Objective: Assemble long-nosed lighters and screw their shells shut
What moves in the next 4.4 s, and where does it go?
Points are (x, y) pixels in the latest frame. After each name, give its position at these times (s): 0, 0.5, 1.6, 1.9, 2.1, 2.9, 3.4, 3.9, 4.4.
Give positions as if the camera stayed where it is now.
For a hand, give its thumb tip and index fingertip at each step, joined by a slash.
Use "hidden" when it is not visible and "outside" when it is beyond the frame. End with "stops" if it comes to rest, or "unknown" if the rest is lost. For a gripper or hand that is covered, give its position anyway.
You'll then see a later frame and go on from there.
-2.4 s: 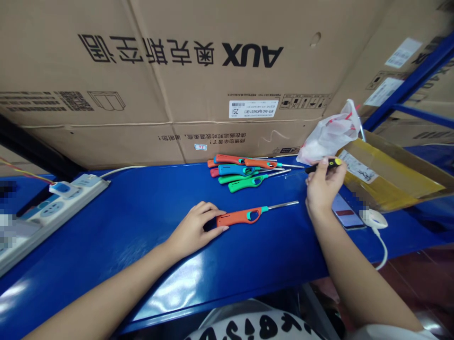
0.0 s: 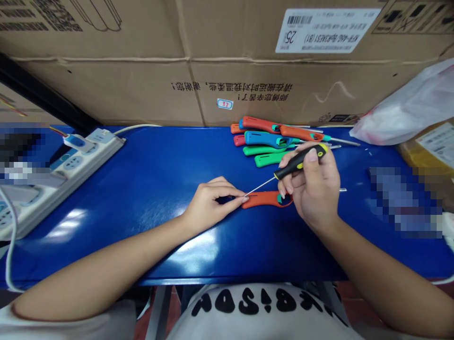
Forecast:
black and yellow screwdriver: (287, 171) (287, 173) (295, 169) (276, 179) (275, 180) (270, 180) (263, 179) (260, 176) (265, 181)
left hand: (248, 200)/(249, 199) (247, 200)/(250, 199) (252, 214)/(255, 189) (250, 212)/(254, 196) stops
right hand: (307, 150)/(302, 153) (311, 153)/(306, 154) (323, 156)/(304, 150) (286, 175)/(271, 166) (285, 184)/(273, 171) (271, 186)/(265, 170) (262, 182)/(261, 158) (250, 186)/(249, 174) (252, 193)/(256, 169)

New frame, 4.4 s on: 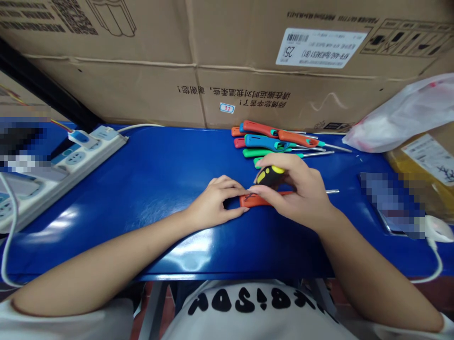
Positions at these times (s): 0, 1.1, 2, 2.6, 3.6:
right hand: (252, 190)/(256, 167) (264, 192)/(255, 160) (260, 190)/(256, 170) (256, 194)/(250, 174) (279, 189)/(258, 161)

